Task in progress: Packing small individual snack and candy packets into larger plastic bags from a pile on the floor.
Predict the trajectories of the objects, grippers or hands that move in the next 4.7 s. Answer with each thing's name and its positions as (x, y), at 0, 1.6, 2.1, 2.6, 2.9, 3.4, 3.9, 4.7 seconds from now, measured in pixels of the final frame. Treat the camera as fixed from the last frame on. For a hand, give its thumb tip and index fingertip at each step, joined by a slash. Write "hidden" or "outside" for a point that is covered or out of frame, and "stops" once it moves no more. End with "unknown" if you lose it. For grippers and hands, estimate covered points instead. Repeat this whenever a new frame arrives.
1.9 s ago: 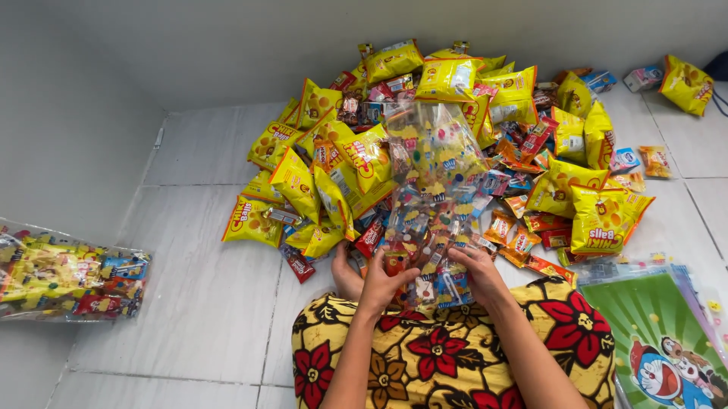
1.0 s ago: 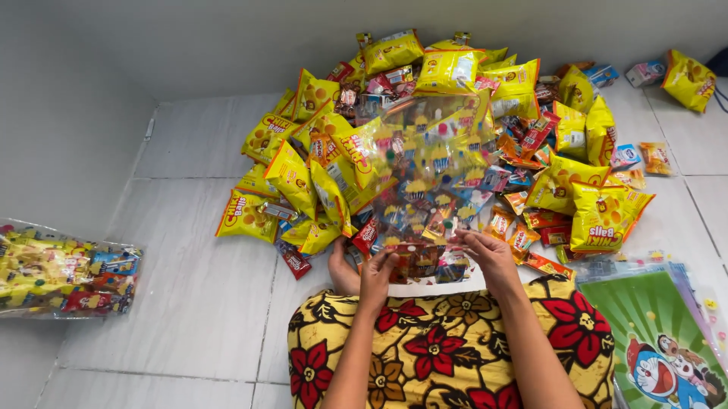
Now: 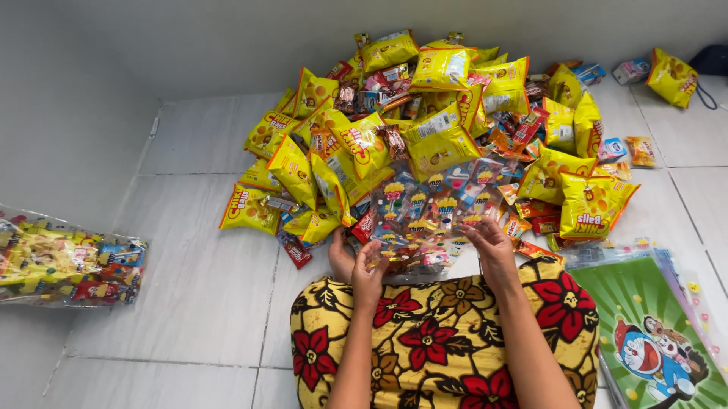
clear cupcake-print plastic bag: (430, 216) (432, 215) (432, 215) (432, 215) (432, 215) (444, 226) (438, 233) (433, 234)
yellow Chiki Balls snack bag: (439, 141) (439, 141) (439, 141) (459, 138) (539, 111) (585, 107) (505, 105) (490, 155)
right hand: (468, 232)/(473, 220) (473, 258)/(485, 240) (465, 165)/(477, 161) (476, 140)/(487, 146) (566, 125)/(555, 129) (610, 101)/(596, 101) (540, 128)/(545, 85) (511, 181)/(518, 137)

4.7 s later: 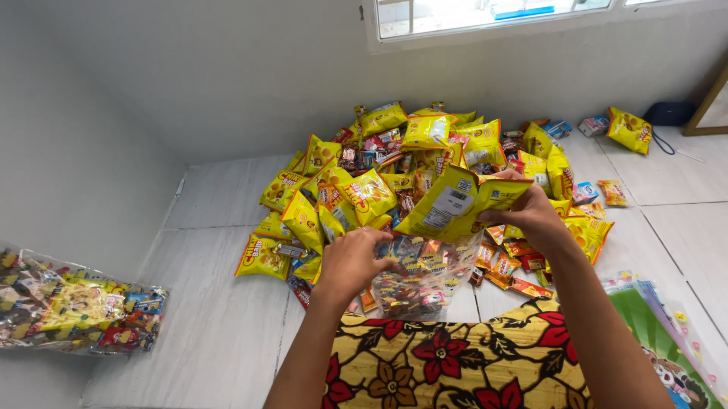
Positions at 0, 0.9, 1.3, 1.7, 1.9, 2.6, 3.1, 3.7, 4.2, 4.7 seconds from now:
clear cupcake-print plastic bag: (421, 273) (419, 273) (419, 257) (311, 215) (259, 219) (124, 259) (64, 298) (52, 294) (130, 305) (130, 305)
yellow Chiki Balls snack bag: (458, 204) (413, 276) (407, 271) (311, 240) (270, 247) (138, 281) (116, 301) (104, 299) (115, 304) (115, 304)
left hand: (397, 267)/(395, 240) (404, 268)/(387, 228) (385, 253)/(386, 273) (271, 226)/(289, 225) (217, 235)/(236, 232) (82, 270)/(109, 267) (84, 322)/(63, 339) (125, 305)/(116, 310) (310, 298)/(313, 293) (437, 340)/(427, 345)
right hand: (478, 225)/(480, 190) (492, 239)/(496, 211) (455, 299)/(463, 288) (450, 317)/(450, 308) (420, 315)/(418, 306) (301, 351)/(299, 333) (303, 362)/(300, 344) (297, 362)/(294, 345) (317, 330)/(319, 314) (491, 323)/(498, 318)

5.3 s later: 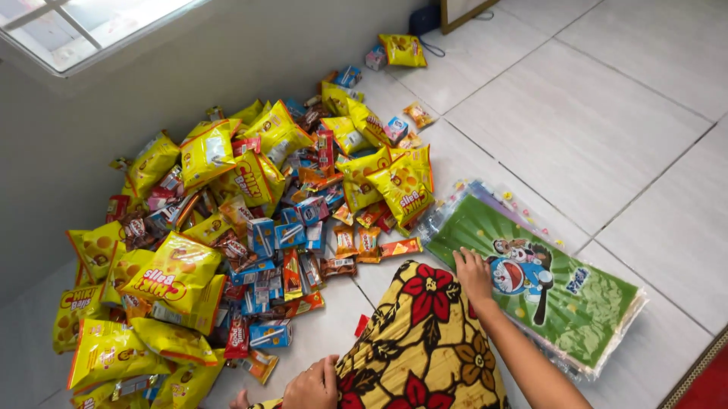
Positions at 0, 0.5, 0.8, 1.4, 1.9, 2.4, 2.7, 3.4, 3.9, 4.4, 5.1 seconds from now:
green Doraemon plastic bag: (532, 278) (535, 279) (539, 278) (528, 269) (271, 301) (267, 312) (251, 297) (277, 277) (280, 275) (276, 277) (290, 268)
left hand: (330, 360)/(337, 361) (331, 363)/(338, 363) (331, 363)/(339, 362) (333, 363)/(338, 363) (202, 368)/(238, 337) (275, 328)/(272, 322) (265, 324)/(260, 330) (288, 345)/(265, 335) (276, 332)/(266, 331) (295, 322)/(299, 328) (255, 330)/(252, 318)
right hand: (449, 271)/(455, 250) (460, 266)/(459, 263) (460, 262)/(470, 266) (494, 235)/(498, 240) (325, 313)/(310, 332) (330, 311)/(307, 322) (347, 305)/(318, 309) (343, 339)/(321, 301) (343, 308)/(346, 304) (341, 307)/(345, 302) (348, 288)/(340, 289)

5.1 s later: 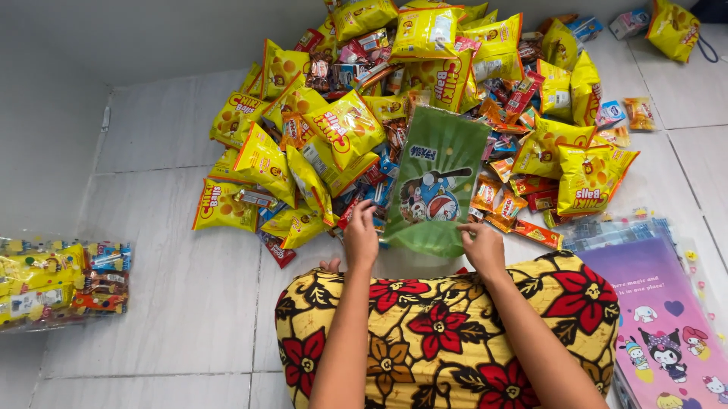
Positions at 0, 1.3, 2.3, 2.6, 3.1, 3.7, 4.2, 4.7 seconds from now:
green Doraemon plastic bag: (437, 184) (436, 177) (415, 193) (420, 193) (406, 187) (409, 194) stops
small blue snack packet: hidden (365, 228) (377, 227) (366, 204) (408, 236) (392, 245) stops
left hand: (373, 216)/(373, 205) (368, 246)/(356, 214) (381, 236)/(380, 219) (373, 208)/(358, 192) (409, 245)/(412, 227) (390, 252)/(390, 235) (396, 256)/(396, 229) (394, 244)/(396, 233)
right hand: (461, 234)/(453, 230) (481, 238)/(457, 226) (456, 242)/(441, 229) (449, 243)/(439, 225) (444, 246)/(432, 225) (447, 239)/(434, 226) (467, 229)/(468, 205) (473, 232)/(491, 220)

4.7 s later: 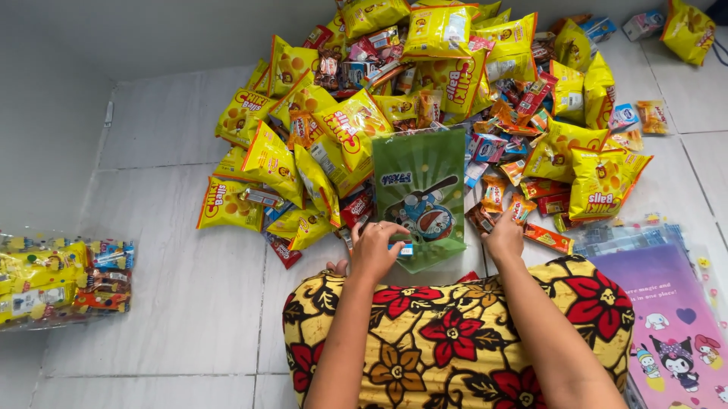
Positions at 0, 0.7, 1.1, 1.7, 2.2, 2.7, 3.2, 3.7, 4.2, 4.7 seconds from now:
small brown snack packet: (481, 219) (437, 244) (429, 237) stops
small red snack packet: (468, 277) (468, 277) (468, 277) (440, 274) (476, 234) (454, 215) (430, 264) stops
small orange snack packet: (518, 210) (518, 210) (518, 210) (518, 210) (518, 210) (518, 210) (518, 210) (518, 210) (507, 212) (501, 187)
left hand: (404, 246)/(406, 235) (407, 266)/(410, 227) (411, 262)/(412, 223) (409, 264)/(412, 230) (405, 262)/(406, 230) stops
right hand: (482, 234)/(501, 223) (441, 241)/(436, 232) (429, 241)/(423, 226) (440, 283)/(451, 262) (476, 240)/(488, 230) (463, 213)/(465, 205) (458, 211)/(458, 208) (501, 217)/(524, 219) (504, 226)/(519, 235) (475, 201)/(484, 190)

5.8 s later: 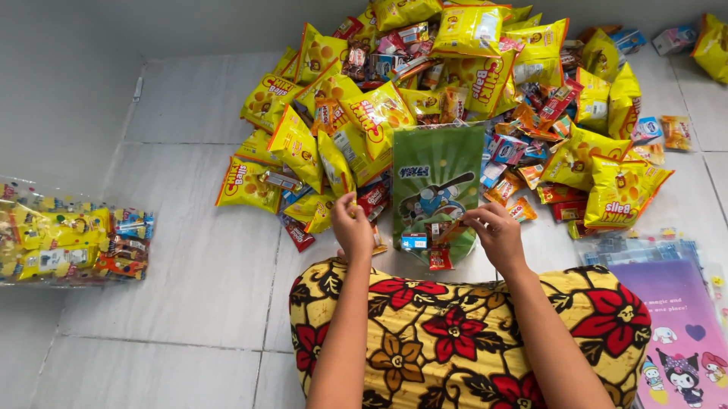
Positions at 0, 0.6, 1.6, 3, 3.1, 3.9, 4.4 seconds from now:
yellow Chiki Balls snack bag: (336, 166) (336, 166) (336, 166) (270, 42) (355, 16) (398, 40) (398, 40)
left hand: (357, 208)/(355, 197) (323, 219)/(311, 221) (338, 200)/(341, 206) (324, 130)/(305, 110) (348, 121)/(327, 87) (348, 201)/(358, 199) (341, 208)/(346, 209)

